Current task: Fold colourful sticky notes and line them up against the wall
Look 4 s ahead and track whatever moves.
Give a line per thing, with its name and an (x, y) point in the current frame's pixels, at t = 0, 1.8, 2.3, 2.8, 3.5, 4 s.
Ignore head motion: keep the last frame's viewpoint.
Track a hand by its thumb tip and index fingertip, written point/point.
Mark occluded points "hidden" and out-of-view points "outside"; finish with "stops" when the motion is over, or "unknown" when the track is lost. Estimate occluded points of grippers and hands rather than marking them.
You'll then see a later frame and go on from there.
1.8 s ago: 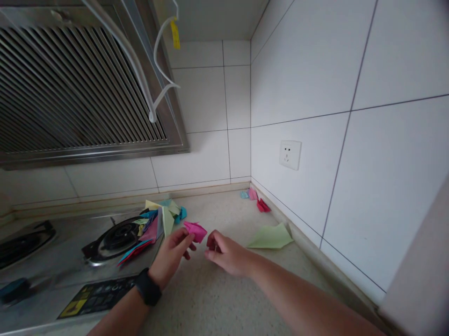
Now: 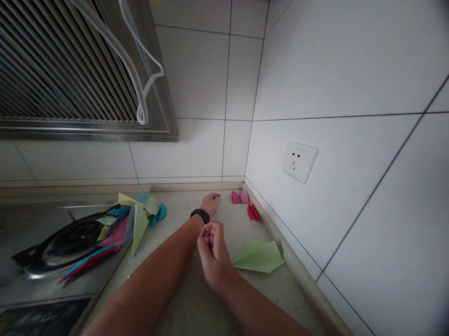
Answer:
blue folded paper: (88, 259) (88, 259) (107, 253) (129, 246) (176, 260) (174, 254)
red folded paper: (92, 263) (92, 263) (107, 252) (124, 240) (155, 246) hidden
left hand: (219, 198)/(220, 195) (94, 235)/(95, 235) unknown
right hand: (201, 239)/(203, 229) (185, 277)/(177, 279) (184, 278)/(177, 280) (182, 276)/(175, 275) (184, 256)/(188, 263) (186, 252)/(187, 260)

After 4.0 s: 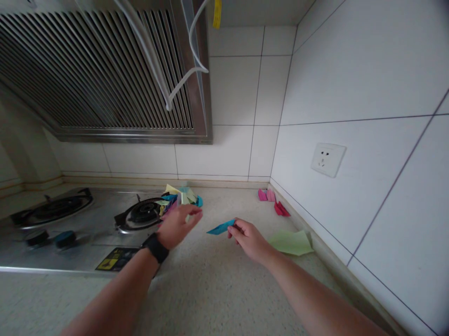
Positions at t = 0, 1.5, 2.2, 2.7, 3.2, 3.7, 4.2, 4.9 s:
blue folded paper: (221, 228) (223, 240) (224, 241) (225, 238) (225, 237) (224, 225) (219, 227) (226, 244)
left hand: (199, 215)/(201, 213) (223, 242)/(223, 247) (220, 241)/(230, 242) (220, 240)/(228, 236) (219, 237)/(227, 235) (213, 222)/(213, 221) (222, 230)/(220, 236) (227, 245)/(220, 249)
right hand: (229, 228)/(229, 235) (225, 243)/(227, 244) (228, 240)/(231, 244) (230, 238)/(232, 240) (232, 235)/(231, 238) (236, 231)/(236, 232) (230, 236)/(231, 241) (226, 239)/(227, 245)

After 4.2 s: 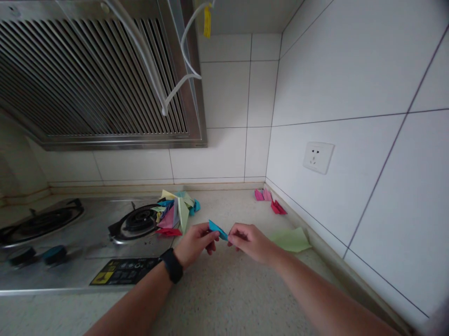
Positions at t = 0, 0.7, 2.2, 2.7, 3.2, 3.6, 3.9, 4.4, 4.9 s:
blue folded paper: (218, 231) (226, 247) (225, 231) (224, 232) (225, 232) (226, 229) (227, 230) (227, 236) (228, 240)
left hand: (221, 234)/(219, 240) (227, 248)/(221, 253) (222, 234)/(222, 231) (222, 233)/(223, 232) (221, 232)/(225, 232) (224, 236)/(225, 232) (220, 232)/(222, 227) (222, 237)/(223, 234) (225, 242)/(226, 241)
right hand: (229, 239)/(231, 244) (226, 242)/(227, 248) (232, 234)/(228, 231) (229, 236)/(224, 229) (231, 232)/(226, 231) (233, 231)/(230, 230) (235, 234)/(233, 232) (233, 238)/(228, 230) (234, 242)/(232, 242)

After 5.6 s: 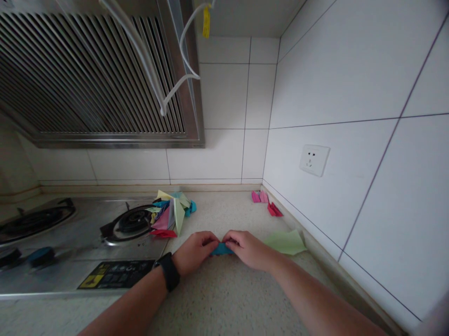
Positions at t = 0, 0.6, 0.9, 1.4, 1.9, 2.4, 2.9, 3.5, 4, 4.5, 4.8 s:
blue folded paper: (222, 249) (223, 243) (226, 244) (231, 238) (229, 237) (229, 236) (228, 235) (229, 233) (227, 229) (226, 233) (226, 233)
left hand: (220, 243)/(221, 249) (221, 240)/(219, 244) (228, 242)/(228, 250) (232, 230)/(235, 242) (229, 228)/(231, 240) (229, 229)/(229, 239) (226, 228)/(227, 239) (231, 234)/(229, 243) (232, 236)/(233, 242) (227, 231)/(227, 241) (226, 229)/(224, 243)
right hand: (227, 245)/(223, 247) (225, 239)/(228, 246) (223, 232)/(227, 245) (230, 222)/(229, 239) (227, 219)/(225, 236) (228, 221)/(225, 237) (228, 225)/(229, 239) (231, 224)/(232, 237) (229, 234)/(232, 244) (229, 233)/(231, 246) (231, 228)/(233, 245)

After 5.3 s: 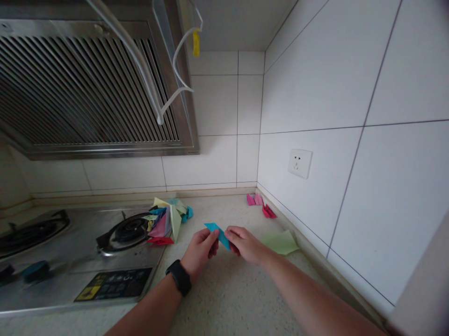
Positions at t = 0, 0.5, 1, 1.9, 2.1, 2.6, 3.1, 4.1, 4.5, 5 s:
left hand: (219, 229)/(218, 244) (218, 230)/(220, 240) (222, 238)/(221, 237) (217, 232)/(220, 228) (217, 232)/(221, 227) (218, 231)/(222, 228) (218, 232)/(221, 226) (219, 232)/(220, 228) (219, 232)/(222, 232) (215, 229)/(216, 222)
right hand: (225, 232)/(228, 244) (227, 236)/(226, 232) (231, 230)/(229, 231) (225, 232)/(222, 228) (225, 230)/(223, 227) (226, 229)/(224, 230) (226, 230)/(223, 229) (226, 230)/(224, 229) (227, 231)/(226, 230) (230, 226)/(229, 222)

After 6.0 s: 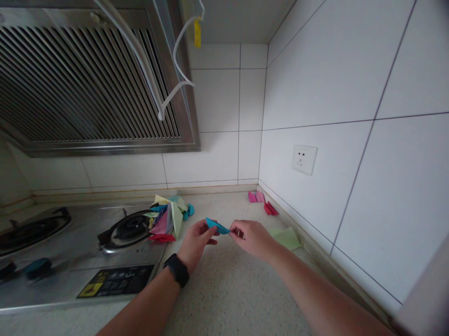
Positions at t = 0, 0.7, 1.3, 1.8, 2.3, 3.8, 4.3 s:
blue folded paper: (217, 227) (218, 222) (259, 202) (263, 208) stops
left hand: (217, 227)/(217, 226) (219, 229)/(211, 214) (236, 273)/(235, 243) (235, 261)/(237, 251) (235, 259)/(237, 252) (234, 260)/(236, 253) (234, 261)/(236, 249)
right hand: (232, 234)/(231, 235) (233, 235)/(227, 233) (260, 222)/(262, 215) (261, 216)/(269, 220) (261, 215)/(270, 220) (272, 241)/(268, 241) (270, 240)/(266, 238)

